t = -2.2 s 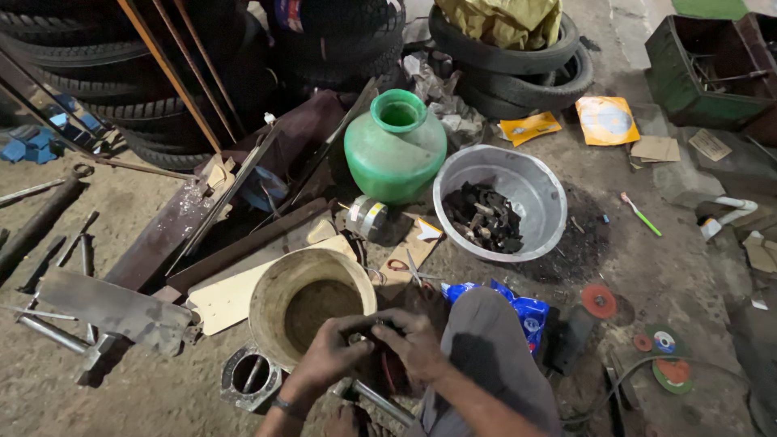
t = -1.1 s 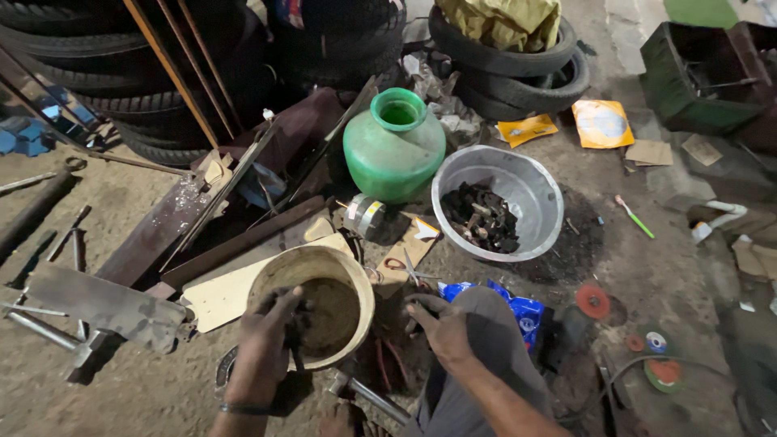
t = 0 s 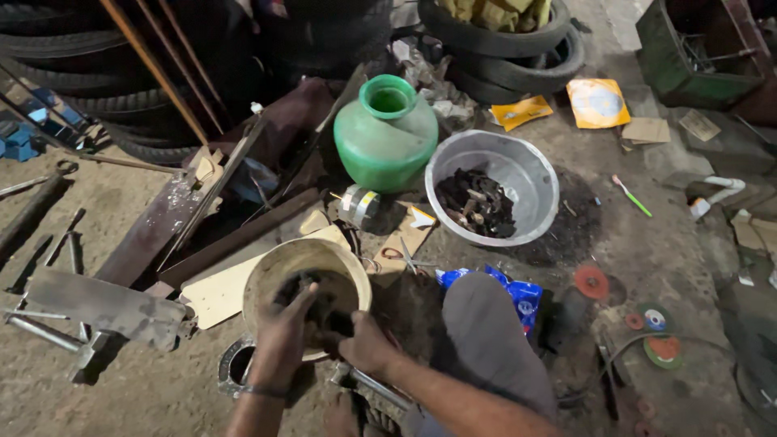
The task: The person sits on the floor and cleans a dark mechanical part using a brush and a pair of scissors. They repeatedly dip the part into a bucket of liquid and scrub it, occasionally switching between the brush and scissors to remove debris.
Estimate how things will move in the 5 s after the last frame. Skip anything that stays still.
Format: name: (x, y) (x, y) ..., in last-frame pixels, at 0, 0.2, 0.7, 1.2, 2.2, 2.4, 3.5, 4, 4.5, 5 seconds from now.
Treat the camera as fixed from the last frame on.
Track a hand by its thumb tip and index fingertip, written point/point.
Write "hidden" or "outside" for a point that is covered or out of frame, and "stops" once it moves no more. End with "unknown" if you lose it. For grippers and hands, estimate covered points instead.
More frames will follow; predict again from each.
dark motor armature with copper windings: (303, 303) (311, 300) (327, 303) (239, 289) (225, 301) (216, 304) (261, 355) (302, 341) stops
orange-handled scissors: (404, 259) (404, 259) (404, 259) (404, 259) (404, 259) (328, 253) hidden outside outside hidden
left hand: (314, 286)/(314, 273) (315, 288)/(316, 273) (337, 300)/(326, 282) (250, 279)/(250, 267) (233, 301)/(231, 297) (230, 304)/(225, 287) (288, 364)/(268, 321) (319, 361)/(314, 306) (321, 358)/(299, 304) (329, 349)/(308, 325)
right hand: (324, 337)/(326, 328) (331, 339)/(332, 331) (347, 328)/(348, 314) (388, 323)/(383, 330) (388, 259)/(388, 259) (382, 258)/(384, 258) (356, 297)/(350, 291) (349, 342)/(341, 328) (352, 333)/(350, 321) (351, 338)/(344, 327)

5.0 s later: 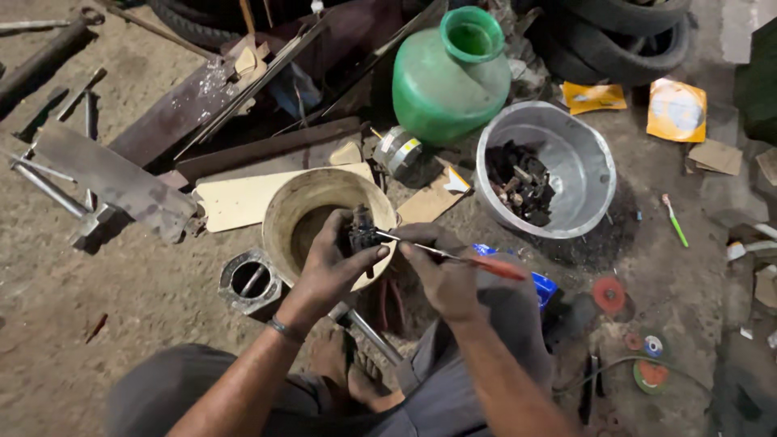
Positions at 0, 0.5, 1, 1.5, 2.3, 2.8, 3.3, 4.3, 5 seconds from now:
dark motor armature with copper windings: (362, 235) (361, 237) (367, 236) (373, 236) (358, 234) (344, 247) (370, 244) (358, 242) (367, 248)
orange-handled scissors: (455, 256) (466, 259) (307, 258) (241, 261) (323, 277) (424, 293) (473, 299) (374, 282) (420, 297)
left hand: (384, 250)/(368, 226) (385, 258)/(376, 223) (386, 260)/(383, 219) (389, 255)/(384, 219) (361, 235)/(366, 221) (365, 255)/(364, 227) (381, 250)/(380, 237) (359, 261)/(343, 239) (378, 270)/(364, 246)
right hand: (405, 248)/(402, 237) (403, 250)/(402, 237) (407, 256)/(411, 247) (401, 256)/(406, 251) (376, 246)/(372, 236) (367, 259)/(368, 236) (389, 263)/(397, 239) (373, 265)/(383, 264) (389, 272)/(390, 258)

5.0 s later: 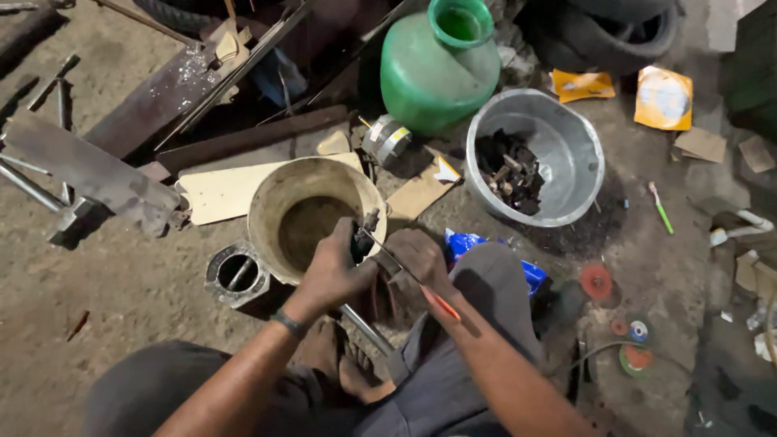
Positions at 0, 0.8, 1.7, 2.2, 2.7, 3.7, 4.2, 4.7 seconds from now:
dark motor armature with copper windings: (363, 239) (367, 241) (339, 212) (353, 217) (365, 224) (361, 211) stops
orange-handled scissors: (419, 285) (414, 290) (420, 231) (391, 195) stops
left hand: (375, 261)/(359, 237) (377, 257)/(362, 235) (372, 225)/(350, 192) (378, 231)/(354, 196) (383, 249)/(370, 204) (372, 225)/(360, 194) (369, 225)/(356, 190) (364, 220)/(350, 185)
right hand: (386, 262)/(386, 248) (382, 265)/(391, 271) (415, 236)/(423, 243) (380, 221)/(382, 214) (386, 226)/(378, 220) (380, 220)/(379, 216) stops

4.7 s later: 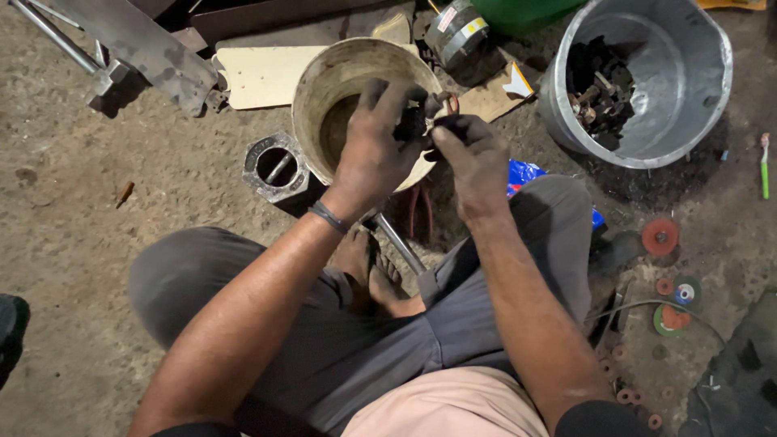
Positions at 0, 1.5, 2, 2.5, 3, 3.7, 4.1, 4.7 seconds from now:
dark motor armature with copper windings: (416, 121) (392, 97) (398, 96) (405, 108) (416, 122) (426, 127) (419, 115) (417, 116)
red-handled pliers: (420, 209) (420, 209) (429, 209) (437, 210) (517, 155) (524, 165) (458, 185) (455, 203)
left hand: (424, 135)/(416, 87) (366, 79)/(403, 54) (370, 83)/(418, 53) (384, 121)/(424, 45) (409, 144)/(418, 50) (412, 154)/(436, 81) (432, 139)/(435, 86) (438, 141)/(440, 82)
right hand: (438, 135)/(439, 130) (438, 190)/(442, 187) (417, 197)/(424, 196) (433, 181)/(431, 184) (494, 191)/(492, 172) (482, 191)/(492, 170) (501, 200)/(472, 182) (477, 209)/(479, 193)

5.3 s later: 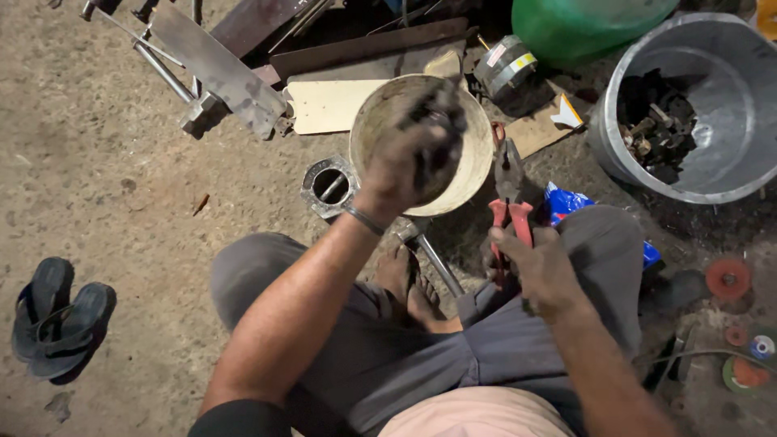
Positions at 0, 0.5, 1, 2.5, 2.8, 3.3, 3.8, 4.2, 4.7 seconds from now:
dark motor armature with copper windings: (439, 131) (448, 132) (423, 124) (438, 135) (441, 147) (422, 133) (350, 88) (407, 109) (425, 134)
red-handled pliers: (510, 206) (494, 183) (458, 225) (524, 257) (594, 248) (526, 263) (540, 231) (468, 201) (450, 227)
left hand: (442, 137)/(449, 86) (445, 149)/(463, 100) (412, 94)/(421, 87) (453, 114)/(455, 123) (473, 153)/(471, 154) (453, 119)/(446, 125) (366, 66)/(358, 69) (430, 114)/(417, 83) (449, 117)/(441, 114)
right hand: (496, 234)/(495, 246) (493, 217)/(510, 212) (454, 253)/(463, 253) (517, 303)/(514, 282) (567, 292)/(573, 283) (513, 309)/(507, 290) (530, 262)/(529, 262) (482, 198)/(485, 185) (447, 160)/(438, 159)

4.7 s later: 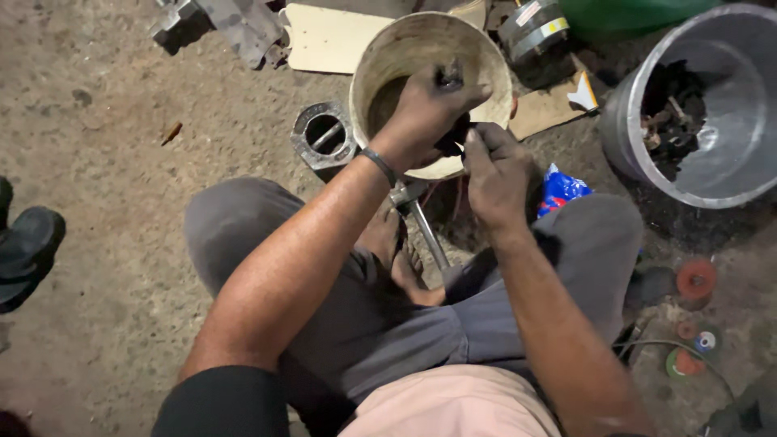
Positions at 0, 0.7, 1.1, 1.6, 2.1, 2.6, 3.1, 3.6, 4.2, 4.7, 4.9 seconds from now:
dark motor armature with copper windings: (452, 103) (486, 131) (480, 98) (444, 74) (501, 111) (474, 88) (482, 113) (495, 159) (530, 197) (520, 171) (515, 179)
left hand: (484, 90)/(472, 85) (483, 133)/(482, 114) (492, 116)/(485, 66) (470, 81)/(468, 77) (517, 152)/(534, 103) (507, 92)/(499, 68) (518, 136)/(505, 122) (501, 170)/(514, 151) (522, 169)/(543, 152) (514, 167)/(526, 145) (500, 201)/(521, 181)
right hand: (472, 137)/(461, 134) (515, 158)/(519, 154) (537, 189)/(536, 177) (515, 198)/(514, 186) (534, 184)/(544, 147) (543, 185)/(545, 182) (527, 194)/(535, 194) (602, 141)/(597, 137) (541, 174)/(549, 155) (504, 199)/(504, 188) (535, 169)/(539, 175)

